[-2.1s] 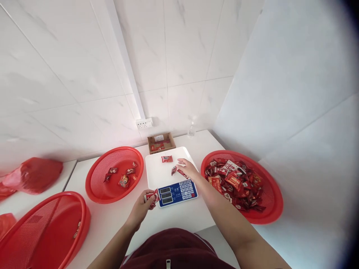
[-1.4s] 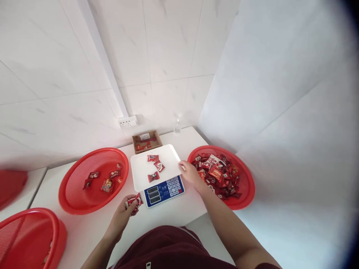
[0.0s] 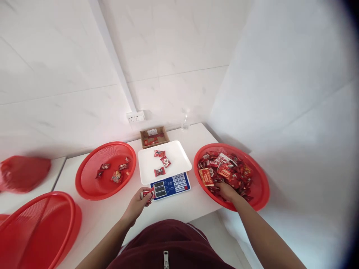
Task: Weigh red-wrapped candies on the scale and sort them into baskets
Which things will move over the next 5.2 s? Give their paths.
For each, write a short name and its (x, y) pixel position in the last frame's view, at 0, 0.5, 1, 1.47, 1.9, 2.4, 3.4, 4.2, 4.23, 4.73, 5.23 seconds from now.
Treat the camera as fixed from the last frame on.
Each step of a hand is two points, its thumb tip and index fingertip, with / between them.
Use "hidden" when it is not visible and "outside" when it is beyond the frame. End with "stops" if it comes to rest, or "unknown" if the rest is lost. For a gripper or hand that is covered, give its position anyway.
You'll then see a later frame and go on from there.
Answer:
red plastic basket: (106, 170) (106, 170) (106, 170) (106, 170) (106, 170) (106, 170) (106, 170) (106, 170) (106, 170) (106, 170) (98, 173)
red plastic basket: (35, 233) (35, 233) (35, 233) (35, 233) (35, 233) (35, 233) (35, 233) (35, 233) (35, 233) outside outside
red and white candy packet: (148, 195) (147, 196) (140, 201) (148, 171) (152, 164) stops
bunch of slim red candy packets: hidden (206, 169) (161, 163) (168, 165) (159, 179) (157, 180) (192, 177) hidden hidden hidden hidden
left hand: (152, 192)/(151, 191) (148, 193)/(148, 194) (140, 198)/(140, 199) (145, 170)/(143, 167) (155, 179)/(157, 176) (147, 172)/(150, 174) (146, 185)/(146, 181) (88, 216)/(79, 210) (87, 217)/(78, 211) (87, 207)/(80, 199) (69, 241)/(67, 225)

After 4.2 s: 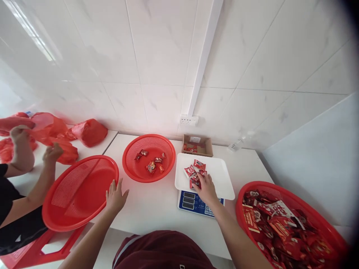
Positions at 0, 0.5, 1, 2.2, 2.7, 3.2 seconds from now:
red plastic basket: (149, 158) (149, 158) (143, 156) (118, 143) stops
red plastic basket: (81, 192) (80, 189) (75, 195) hidden hidden (147, 181)
red and white candy packet: (190, 171) (190, 171) (190, 171) (189, 169) (199, 162) hidden
left hand: (126, 188)/(121, 179) (127, 179)/(124, 170) (109, 199)/(110, 185) unknown
right hand: (194, 183)/(196, 173) (184, 173)/(187, 165) (161, 160)/(165, 156) (185, 171)/(190, 163) (196, 161)/(195, 158) (186, 178)/(190, 167)

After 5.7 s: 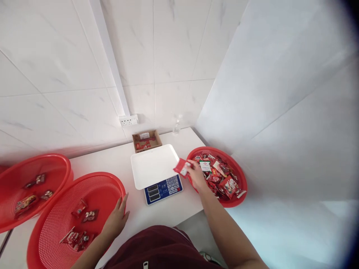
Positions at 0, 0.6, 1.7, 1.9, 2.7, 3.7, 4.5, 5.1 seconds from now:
flat red packet with white panel: (182, 167) (153, 167) stops
red candy packet with white lettering: hidden hidden (156, 182) (147, 175) (140, 172) stops
bright red snack packet: hidden hidden (168, 189) (172, 183) (169, 186) (143, 199) (141, 201) (140, 202)
left hand: (127, 209)/(127, 194) (132, 194)/(126, 184) (158, 179)/(159, 178) (147, 175)/(147, 173) (167, 182)/(168, 179) (142, 197)/(141, 195) (140, 197)/(138, 197) (139, 199)/(138, 198)
right hand: (187, 165)/(187, 160) (209, 181)/(209, 172) (164, 178)/(163, 174) (168, 174)/(168, 174) (170, 172)/(168, 170) (206, 157)/(205, 155) (199, 157)/(200, 156) (204, 151)/(204, 152)

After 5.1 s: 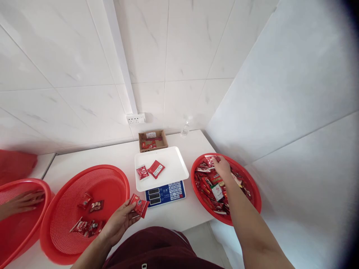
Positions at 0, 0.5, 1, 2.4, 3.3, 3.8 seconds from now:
bright red snack packet: (139, 205) (139, 209) (142, 210) (126, 210) (145, 218) (215, 184)
red and gold candy packet: hidden hidden hidden (176, 173) (154, 183) (154, 183)
left hand: (138, 202)/(137, 201) (138, 207)/(137, 205) (142, 207)/(141, 205) (126, 207)/(128, 204) (148, 221)/(150, 213) (80, 211)/(61, 204)
right hand: (213, 158)/(213, 159) (216, 193)/(213, 189) (220, 195)/(218, 185) (170, 167)/(171, 167) (142, 226)/(141, 215) (209, 184)/(216, 174)

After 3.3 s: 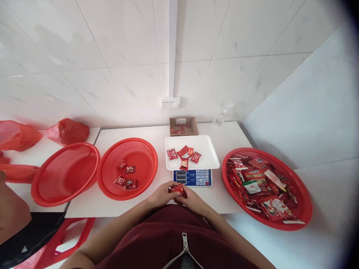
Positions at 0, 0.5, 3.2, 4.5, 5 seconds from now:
red plastic basket: (66, 173) (66, 173) (139, 154) (136, 152) (136, 152)
bright red snack packet: (178, 191) (253, 178) hidden hidden hidden
left hand: (181, 193)/(181, 188) (123, 173)/(110, 165) (136, 181)/(146, 175) unknown
right hand: (176, 196)/(173, 187) (246, 177)/(256, 169) (160, 139)/(160, 133) (226, 174)/(229, 167) (246, 187)/(255, 182)

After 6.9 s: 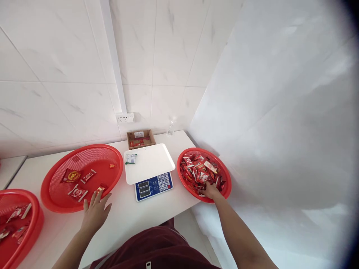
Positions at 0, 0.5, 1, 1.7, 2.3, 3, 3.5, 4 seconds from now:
white and green packet: (131, 158) (131, 158) (131, 158) (131, 158) (131, 158) (130, 162) (142, 162) (142, 162)
bunch of red snack packets: hidden (218, 175) (208, 167) (136, 185) (108, 211) (112, 219) (116, 218) (118, 216)
dark red candy packet: hidden hidden hidden (151, 179) (140, 173) stops
red candy packet with yellow print: hidden hidden hidden (149, 171) (154, 164) (154, 163) (152, 163) (151, 168)
left hand: (106, 203)/(109, 194) (109, 199)/(111, 193) (122, 193)/(123, 187) (133, 179)/(134, 177) (103, 208)/(105, 205) (105, 215)/(107, 209) (110, 213)/(112, 207) (112, 210)/(116, 205)
right hand: (200, 189)/(204, 186) (217, 171)/(217, 172) (208, 161)/(208, 162) (147, 171)/(148, 171) (153, 159)/(154, 158) (137, 169)/(128, 162) (153, 164)/(149, 161) (153, 168)/(149, 165)

